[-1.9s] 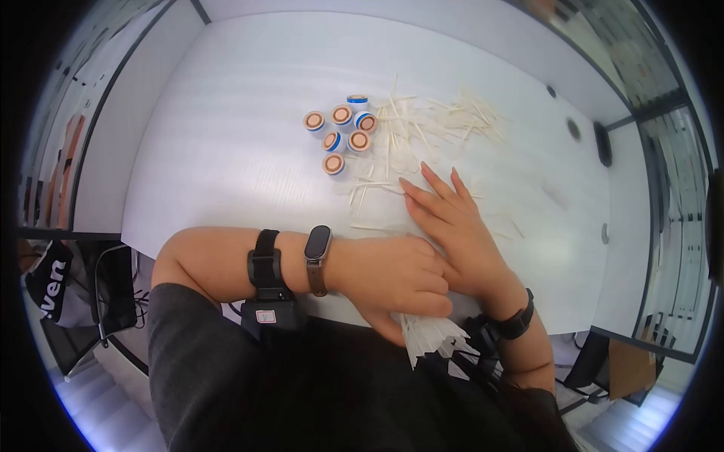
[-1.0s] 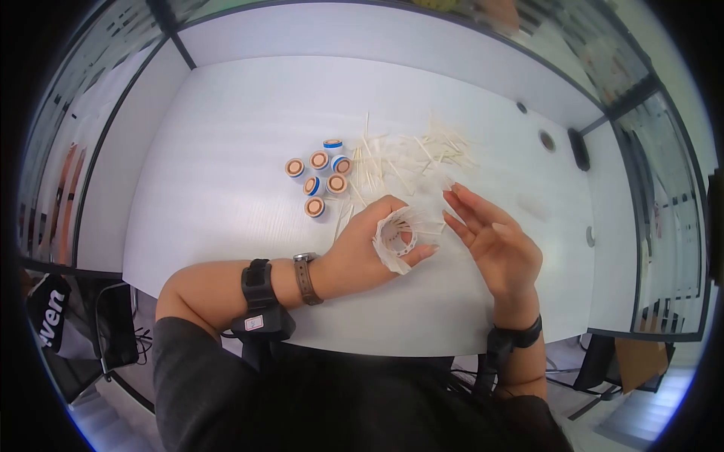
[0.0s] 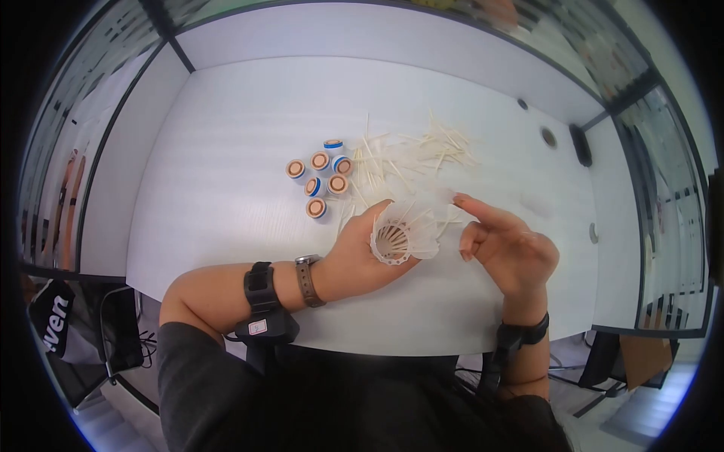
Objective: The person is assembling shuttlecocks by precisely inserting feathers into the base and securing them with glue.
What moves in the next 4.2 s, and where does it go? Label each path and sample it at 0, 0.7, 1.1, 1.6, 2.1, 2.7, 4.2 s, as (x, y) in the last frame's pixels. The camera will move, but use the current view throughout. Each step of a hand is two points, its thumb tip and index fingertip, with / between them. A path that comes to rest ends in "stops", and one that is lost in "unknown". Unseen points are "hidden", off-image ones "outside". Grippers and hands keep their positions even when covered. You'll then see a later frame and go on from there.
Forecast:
partly assembled white shuttlecock: (402, 235) (397, 254) (401, 242) (400, 237) (397, 238) (396, 236) (401, 233)
left hand: (421, 255)/(421, 222) (418, 250)/(433, 225) (411, 243)/(426, 218) (415, 243)/(423, 221) (414, 244)/(415, 227) (418, 245)/(413, 228) (426, 256)/(421, 227)
right hand: (534, 234)/(464, 202) (507, 213)/(471, 199) (512, 214)/(475, 207) (501, 211)/(472, 201) (462, 242)/(453, 218) (444, 228)/(435, 218) (447, 232)/(444, 227)

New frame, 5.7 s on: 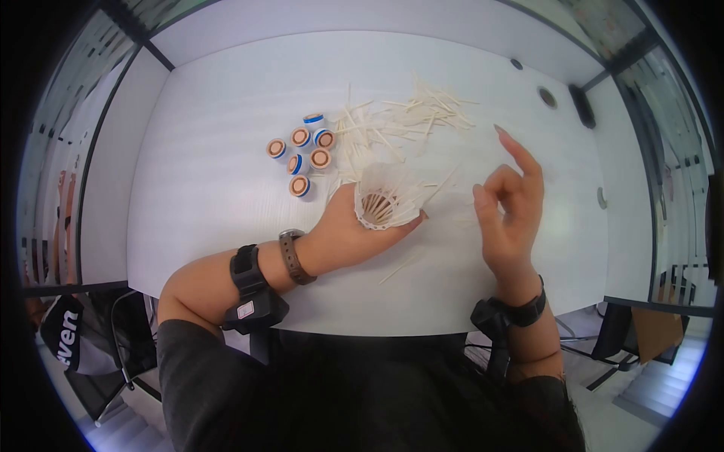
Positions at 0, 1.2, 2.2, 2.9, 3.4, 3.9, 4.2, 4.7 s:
partly assembled white shuttlecock: (387, 198) (398, 210) (391, 194) (389, 199) (398, 209) (394, 206) stops
white feather: (439, 188) (455, 184) (447, 190) (441, 196) (448, 204) (448, 195) (451, 197) (433, 217)
left hand: (418, 219)/(411, 206) (423, 236)/(422, 203) (390, 213)/(393, 168) (387, 207)/(393, 169) (404, 220)/(401, 185) (407, 221)/(399, 182) (408, 218)/(401, 181) (397, 215)/(403, 177)
right hand: (474, 192)/(481, 151) (443, 197)/(455, 201) (443, 195)/(437, 188) (437, 204)/(432, 195) (444, 210)/(442, 200) (448, 196)/(440, 192) (450, 198)/(446, 192) (448, 225)/(437, 207)

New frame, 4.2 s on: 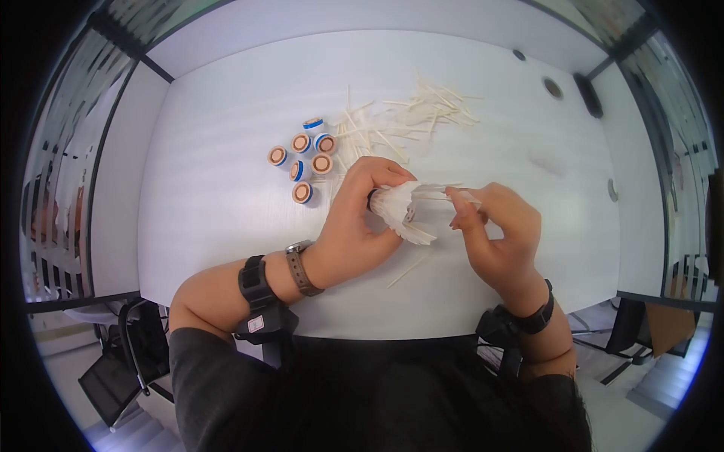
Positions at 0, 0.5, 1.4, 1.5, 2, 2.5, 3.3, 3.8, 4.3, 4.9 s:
partly assembled white shuttlecock: (402, 209) (402, 206) (394, 213) (392, 215) (394, 218) (402, 218) (410, 227) (411, 239) (405, 221) (406, 219)
white feather: (456, 199) (438, 221) (426, 238) (426, 239) (452, 214) (455, 211) (458, 220) (462, 220) (444, 228) (443, 226)
left hand: (413, 221)/(404, 184) (403, 219)/(406, 180) (406, 225)/(398, 189) (405, 226)/(399, 190) (403, 225)/(404, 192) (409, 216)/(406, 190) (423, 233)/(406, 201) (421, 244)/(415, 210) (423, 234)/(407, 200) (423, 232)/(410, 203)
right hand: (456, 201)/(451, 194) (455, 227)/(442, 210) (435, 244)/(428, 228) (440, 243)/(430, 229) (454, 213)/(445, 208) (454, 211)/(453, 214) (452, 227)/(450, 223) (464, 220)/(462, 220) (453, 230)/(447, 218) (452, 233)/(446, 216)

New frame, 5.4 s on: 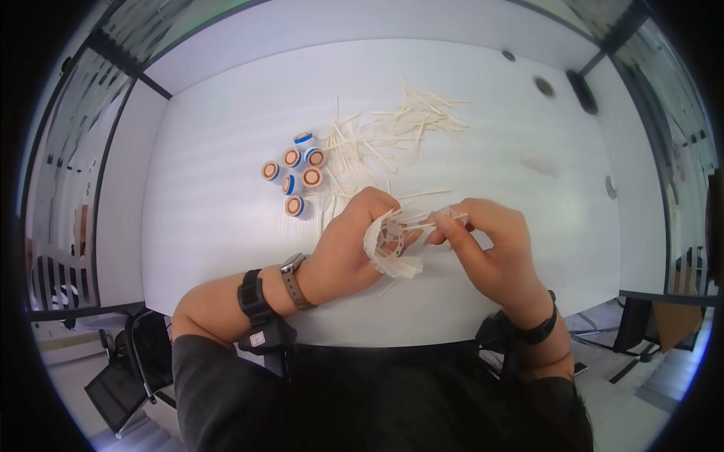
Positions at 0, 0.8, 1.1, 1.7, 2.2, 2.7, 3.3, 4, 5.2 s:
white feather: (439, 221) (442, 218) (419, 244) (426, 239) (427, 233) (422, 233) stops
left hand: (404, 245)/(396, 217) (407, 246)/(397, 226) (403, 252)/(398, 225) (411, 255)/(398, 225) (418, 260)/(405, 231) (417, 254)/(403, 230) (405, 255)/(404, 226) (401, 248)/(400, 225) (412, 251)/(399, 231)
right hand: (436, 225)/(436, 226) (439, 215)/(436, 237) (420, 242)/(427, 241) (425, 244)/(434, 246) (426, 240)/(434, 244) (423, 237)/(433, 244) (424, 237)/(432, 244) (422, 236)/(424, 238) (420, 241)/(425, 242)

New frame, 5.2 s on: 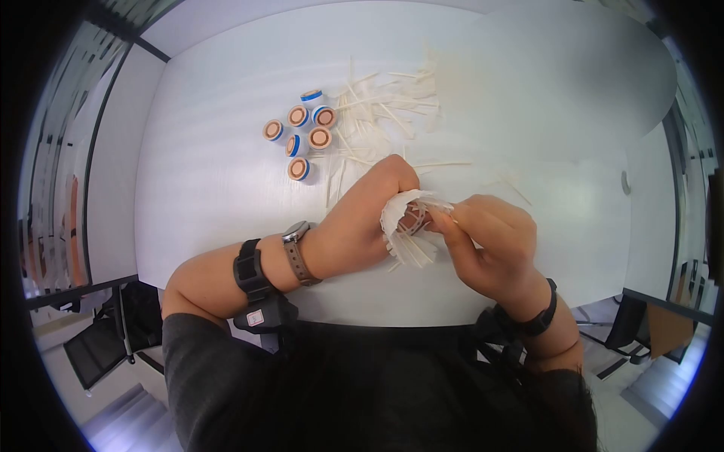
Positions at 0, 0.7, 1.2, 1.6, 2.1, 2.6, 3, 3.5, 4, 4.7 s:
partly assembled white shuttlecock: (411, 225) (414, 220) (411, 221) (410, 223) (412, 221) (417, 224) (414, 226) (414, 227) (413, 226) (421, 203)
left hand: (428, 226)/(415, 203) (429, 227)/(417, 196) (424, 226)/(416, 197) (424, 229)/(414, 201) (424, 227)/(415, 198) (423, 225)/(415, 194) (418, 226)/(414, 198) (424, 224)/(417, 206) (419, 230)/(415, 198) (426, 221)/(415, 172)
right hand: (439, 216)/(445, 218) (444, 210)/(450, 210) (443, 211)/(449, 209) (437, 214)/(445, 222) (438, 208)/(449, 208) (429, 214)/(441, 215) (429, 216)/(454, 231) (423, 216)/(445, 230) (421, 217)/(453, 229) (438, 202)/(447, 213)

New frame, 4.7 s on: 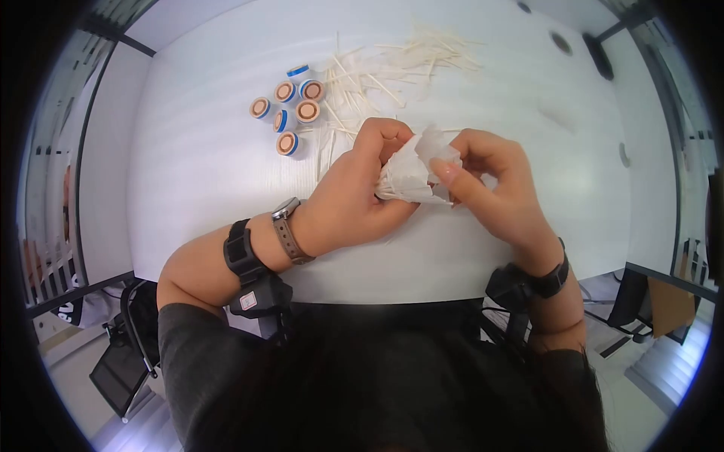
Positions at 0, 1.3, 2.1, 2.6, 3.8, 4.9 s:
partly assembled white shuttlecock: (416, 169) (413, 172) (413, 190) (416, 191) (412, 197) (414, 183)
left hand: (423, 189)/(408, 138) (420, 200)/(415, 133) (422, 207)/(423, 127) (415, 208)/(429, 133) (418, 210)/(406, 173) (424, 200)/(403, 166)
right hand: (435, 166)/(444, 179) (429, 177)/(431, 200) (427, 186)/(441, 179) (431, 177)/(437, 178) (442, 178)/(456, 189) (449, 156)/(458, 170)

